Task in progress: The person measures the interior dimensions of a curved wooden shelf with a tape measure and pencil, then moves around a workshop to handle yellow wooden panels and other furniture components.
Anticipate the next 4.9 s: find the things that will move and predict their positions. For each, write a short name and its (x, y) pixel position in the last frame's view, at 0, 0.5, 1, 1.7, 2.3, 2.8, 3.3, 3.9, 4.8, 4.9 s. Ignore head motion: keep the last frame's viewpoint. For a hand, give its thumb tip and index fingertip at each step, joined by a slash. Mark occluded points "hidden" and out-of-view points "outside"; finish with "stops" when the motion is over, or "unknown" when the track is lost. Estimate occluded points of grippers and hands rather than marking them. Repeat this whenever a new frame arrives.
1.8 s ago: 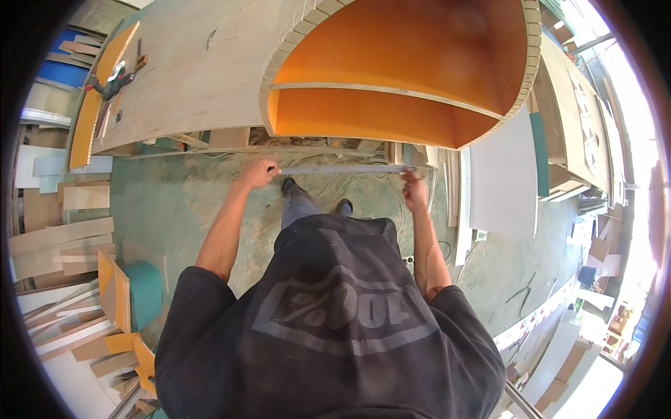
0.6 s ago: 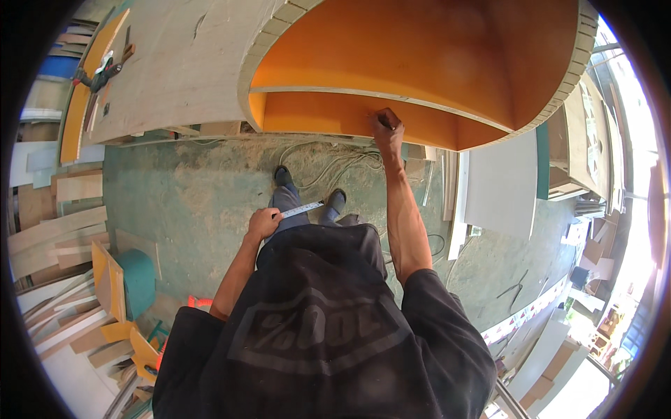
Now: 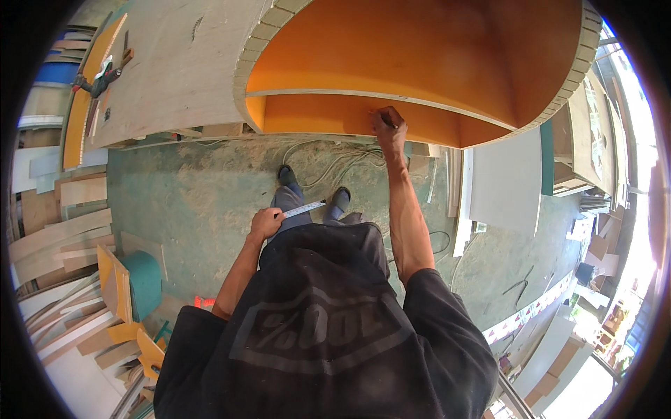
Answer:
black tape measure: (278, 217) (277, 217) (277, 217) (277, 216) (277, 212) (279, 209) (306, 178) (239, 149) (242, 140) (242, 140)
dark pencil: (391, 119) (394, 120) (394, 120) (404, 120) (403, 210) (406, 158) (377, 172) (452, 171) hidden hidden
left hand: (285, 216)/(281, 217) (283, 216)/(280, 217) (283, 216)/(280, 217) (283, 215)/(279, 217) (283, 210)/(280, 212) (285, 208)/(282, 209) (312, 178)/(310, 177) (247, 148)/(243, 148) (251, 140)/(247, 139) (251, 139)/(247, 138)
right hand: (376, 112)/(375, 114) (380, 111)/(380, 115) (382, 111)/(382, 114) (394, 107)/(391, 113) (405, 198)/(393, 203) (398, 148)/(386, 152) (361, 165)/(357, 167) (447, 152)/(442, 152) stops

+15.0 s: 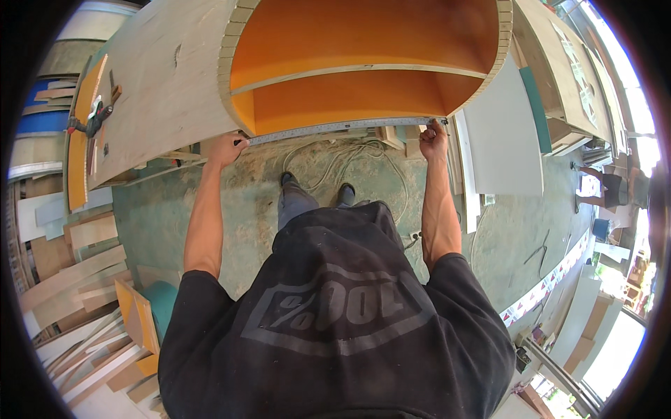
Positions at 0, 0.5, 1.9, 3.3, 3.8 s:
black tape measure: (238, 141) (238, 142) (323, 203) (238, 143) (241, 142)
dark pencil: hidden hidden (348, 191) (459, 135) (461, 135)
left hand: (249, 142)/(244, 144) (249, 141)/(244, 144) (337, 206)/(325, 202) (248, 142)/(245, 141) (249, 140)/(247, 139)
right hand: (435, 119)/(435, 121) (435, 119)/(434, 122) (334, 196)/(340, 204) (448, 127)/(443, 125) (447, 123)/(444, 124)

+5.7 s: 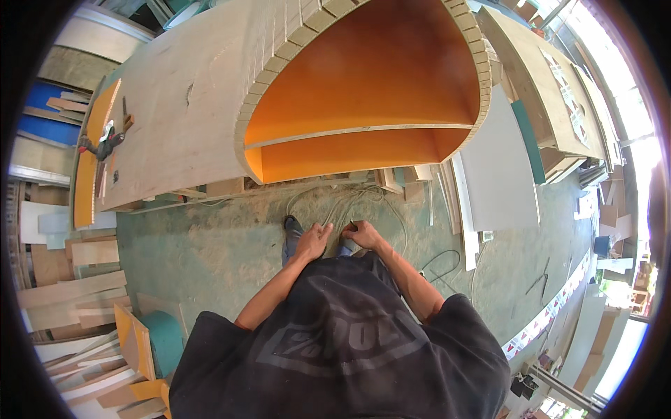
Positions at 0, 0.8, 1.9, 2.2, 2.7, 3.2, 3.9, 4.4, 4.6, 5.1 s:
black tape measure: (319, 235) (297, 261) hidden hidden hidden hidden (250, 181) hidden hidden hidden
dark pencil: (353, 225) (362, 220) (424, 109) (388, 162) (369, 159) (387, 153) (478, 154) hidden hidden hidden
curved wooden shelf with orange interior: (362, 89) (362, 89) (362, 89) (362, 89) (362, 89) (362, 89) (351, 59) (339, 41) (344, 35) (349, 27)
left hand: (333, 226)/(320, 231) (297, 250)/(298, 259) (272, 271)/(268, 273) (273, 271)/(269, 275) (273, 277)/(269, 280) (275, 286)/(273, 283) (264, 168)/(249, 156) (268, 165)/(257, 153) (284, 150)/(272, 144) (281, 127)/(270, 126)
right hand: (346, 231)/(347, 231) (353, 214)/(350, 228) (414, 102)/(411, 99) (381, 157)/(378, 155) (364, 159)/(364, 156) (383, 152)/(385, 151) (465, 145)/(479, 137) (481, 131)/(486, 129) (478, 103)/(482, 99) (459, 84)/(471, 85)

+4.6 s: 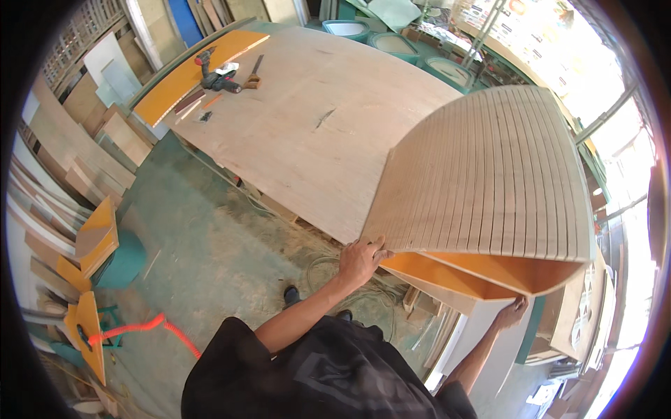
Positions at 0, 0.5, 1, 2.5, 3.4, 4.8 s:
black tape measure: hidden hidden hidden (354, 264) (330, 195) (362, 217)
left hand: (389, 253)/(380, 238) (399, 234)/(387, 222) (390, 204)/(383, 199) (319, 255)/(318, 257) (246, 303)/(244, 308) (446, 203)/(434, 201)
right hand: (522, 295)/(526, 293) (520, 277)/(526, 279) (516, 280)/(520, 282) (336, 258)/(350, 256) (335, 201)/(358, 197) (375, 377)/(372, 377)

